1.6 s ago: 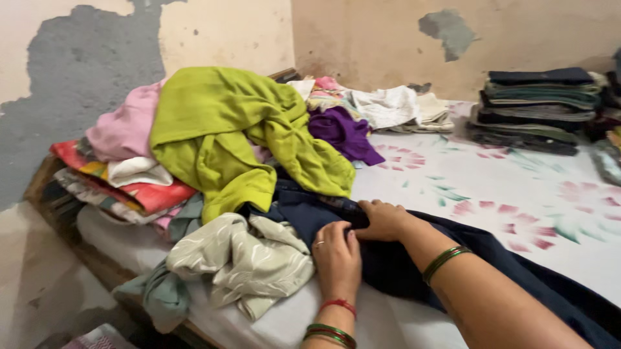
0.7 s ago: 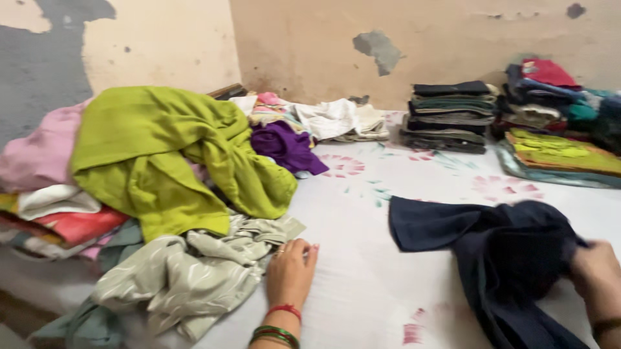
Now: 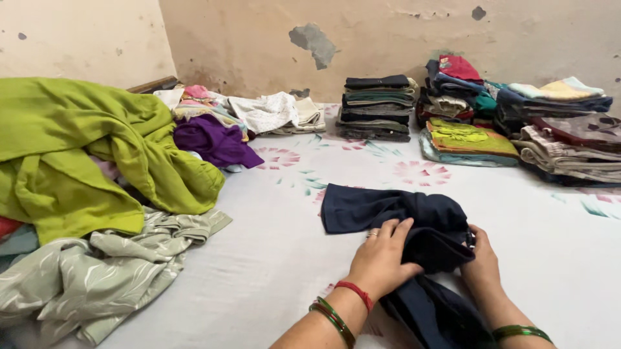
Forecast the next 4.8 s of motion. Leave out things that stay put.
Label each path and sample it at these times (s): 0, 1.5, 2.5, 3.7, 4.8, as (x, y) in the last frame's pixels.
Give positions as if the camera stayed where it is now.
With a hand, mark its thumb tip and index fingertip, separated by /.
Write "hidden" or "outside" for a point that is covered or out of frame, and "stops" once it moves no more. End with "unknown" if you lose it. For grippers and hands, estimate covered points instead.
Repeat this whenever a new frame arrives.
navy blue track pants: (434, 238) (365, 240) (369, 245) (371, 243) (357, 231)
left hand: (422, 263)/(409, 224) (268, 224)/(268, 217) (265, 231)/(269, 223) (249, 193)/(256, 196) (271, 151)/(272, 148)
right hand: (463, 241)/(470, 225) (519, 238)/(534, 236) (489, 270)/(495, 285) (546, 187)/(547, 182) (448, 254)/(441, 243)

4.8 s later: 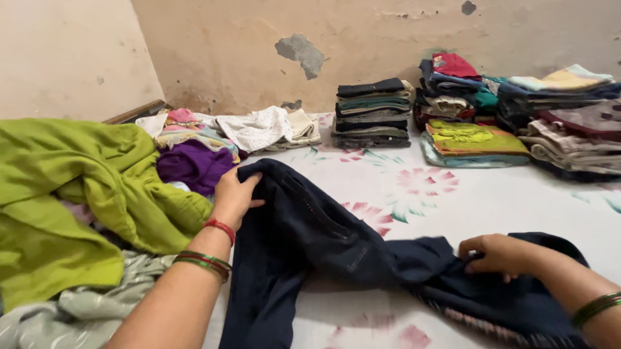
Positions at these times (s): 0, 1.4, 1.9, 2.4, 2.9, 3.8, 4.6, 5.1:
navy blue track pants: (364, 257) (355, 212) (363, 221) (365, 222) (368, 228) (357, 250) (355, 242) (365, 227)
pale sage patterned garment: (82, 310) (82, 310) (82, 310) (82, 310) (82, 310) (82, 310) (43, 322) (65, 310)
left hand: (259, 175)/(259, 172) (346, 272)/(335, 258) (327, 268)/(321, 254) (366, 292)/(364, 287) (253, 298)/(259, 278) outside (147, 297)/(141, 297) (214, 251)/(208, 252)
right hand: (469, 274)/(459, 260) (494, 265)/(495, 258) (516, 292)/(512, 275) (531, 228)/(533, 194) (425, 305)/(421, 286) outside/(437, 334) (339, 302)/(347, 288) (372, 248)/(380, 249)

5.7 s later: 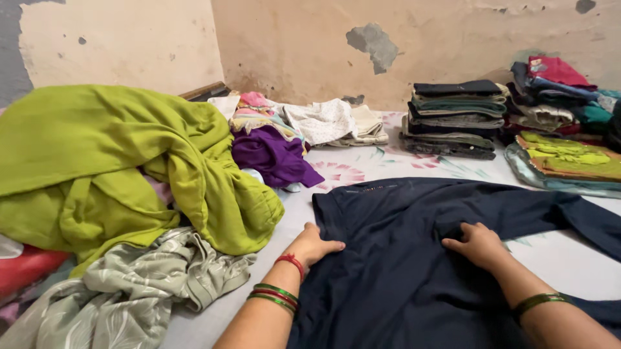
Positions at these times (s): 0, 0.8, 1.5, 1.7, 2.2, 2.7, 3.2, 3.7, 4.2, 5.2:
navy blue track pants: (432, 238) (423, 233) (427, 268) (425, 264) (459, 295) (476, 308) (434, 286) (436, 281) (459, 292) (409, 270)
left hand: (344, 247)/(326, 227) (282, 246)/(293, 220) (255, 302)/(241, 271) (237, 289)/(230, 264) (283, 325)/(285, 306) outside outside outside outside outside
right hand: (446, 243)/(464, 240) (433, 227)/(444, 210) outside outside outside outside outside outside outside outside

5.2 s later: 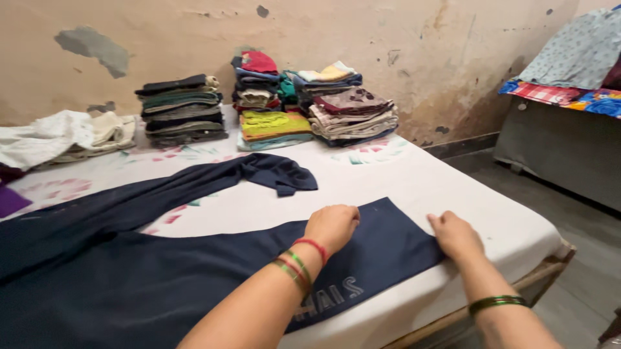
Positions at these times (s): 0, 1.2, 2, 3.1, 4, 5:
navy blue track pants: (121, 244) (127, 242) (128, 240) (109, 252) (126, 243) (153, 217)
left hand: (355, 223)/(355, 223) (387, 210)/(384, 192) outside/(204, 341) outside outside/(60, 318) (9, 275)/outside
right hand: (429, 215)/(441, 223) (442, 236)/(454, 244) (292, 335)/(292, 315) outside (111, 323)/(121, 287) (166, 225)/(182, 215)

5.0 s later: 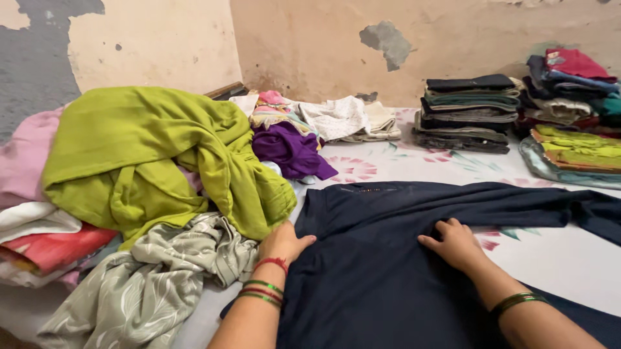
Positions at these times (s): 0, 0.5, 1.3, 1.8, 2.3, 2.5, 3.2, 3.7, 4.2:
navy blue track pants: (422, 228) (408, 228) (428, 250) (427, 250) (442, 272) (427, 275) (455, 294) (489, 299) (484, 295)
left hand: (313, 238)/(288, 228) (285, 230)/(265, 222) (253, 306)/(236, 277) outside outside outside outside outside outside
right hand: (422, 238)/(437, 232) (417, 234)/(426, 228) (387, 324)/(384, 280) outside outside outside outside outside outside

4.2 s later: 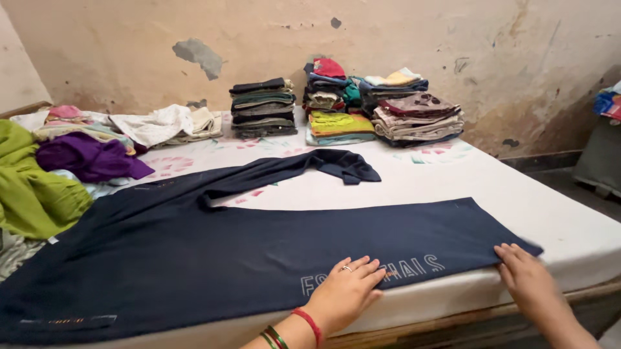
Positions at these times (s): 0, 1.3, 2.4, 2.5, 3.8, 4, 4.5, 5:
navy blue track pants: (204, 210) (212, 205) (204, 211) (205, 211) (216, 201) (225, 197) (236, 195) (244, 192)
left hand: (379, 293)/(382, 271) (363, 278)/(355, 245) (311, 212)/(307, 198) (310, 206)/(306, 192) (310, 187)/(307, 184) (325, 183)/(319, 188) (386, 161)/(375, 161) (390, 172)/(387, 166)
right hand: (502, 260)/(498, 241) (429, 221)/(442, 204) (371, 203)/(376, 174) (366, 197)/(361, 171) (433, 164)/(433, 155) (429, 162)/(429, 156) (421, 172)/(432, 171) (420, 175)/(427, 172)

